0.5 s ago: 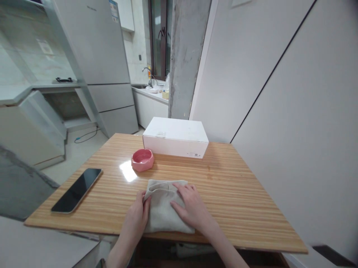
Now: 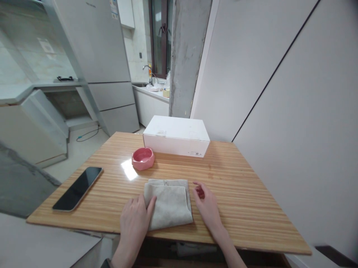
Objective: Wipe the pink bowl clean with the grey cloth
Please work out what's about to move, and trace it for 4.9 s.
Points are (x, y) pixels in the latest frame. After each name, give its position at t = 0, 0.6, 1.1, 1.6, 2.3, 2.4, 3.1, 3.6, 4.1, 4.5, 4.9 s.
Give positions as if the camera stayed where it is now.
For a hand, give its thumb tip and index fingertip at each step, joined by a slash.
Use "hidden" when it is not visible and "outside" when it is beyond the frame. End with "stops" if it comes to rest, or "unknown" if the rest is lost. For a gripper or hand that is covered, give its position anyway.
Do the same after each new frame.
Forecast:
grey cloth: (168, 204) (128, 200) (125, 202) stops
left hand: (153, 197)/(143, 203) (126, 194)/(121, 190) (176, 209)/(175, 215) (175, 209)/(175, 215) (175, 209)/(175, 215) (175, 209)/(175, 215) (175, 209)/(174, 215) (175, 209)/(174, 216) (176, 211)/(175, 217) (152, 163)/(144, 151) (155, 160)/(144, 145)
right hand: (195, 190)/(193, 184) (202, 210)/(198, 204) (191, 214)/(188, 214) (191, 214)/(188, 219) stops

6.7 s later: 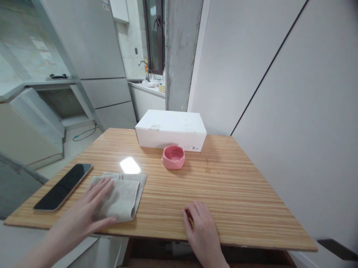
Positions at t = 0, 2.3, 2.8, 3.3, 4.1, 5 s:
grey cloth: (119, 197) (197, 148) (183, 168) (181, 165) (181, 184) (184, 181)
pink bowl: (173, 157) (182, 165) (174, 167) (175, 168) hidden (177, 171)
left hand: (114, 215)/(116, 183) (179, 158)/(181, 151) (173, 152)/(184, 157) (174, 155)/(179, 156) unknown
right hand: (186, 210)/(184, 217) (195, 153)/(192, 154) (185, 185)/(179, 168) (181, 181)/(173, 164) (176, 188)/(171, 181) (182, 187)/(177, 179)

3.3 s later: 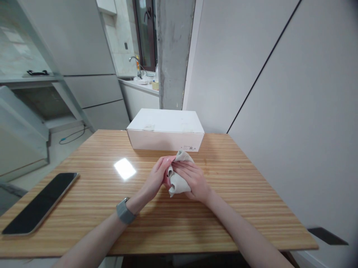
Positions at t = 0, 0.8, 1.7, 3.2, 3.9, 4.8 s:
grey cloth: (180, 175) (179, 195) (185, 192) (184, 201) (185, 195) (187, 196)
pink bowl: (172, 173) hidden (175, 176) (172, 188) (176, 178) (176, 178)
right hand: (180, 187)/(170, 168) (175, 195)/(168, 187) (181, 195)/(174, 185) (177, 198)/(173, 194) (182, 193)/(177, 189) (184, 195)/(177, 188)

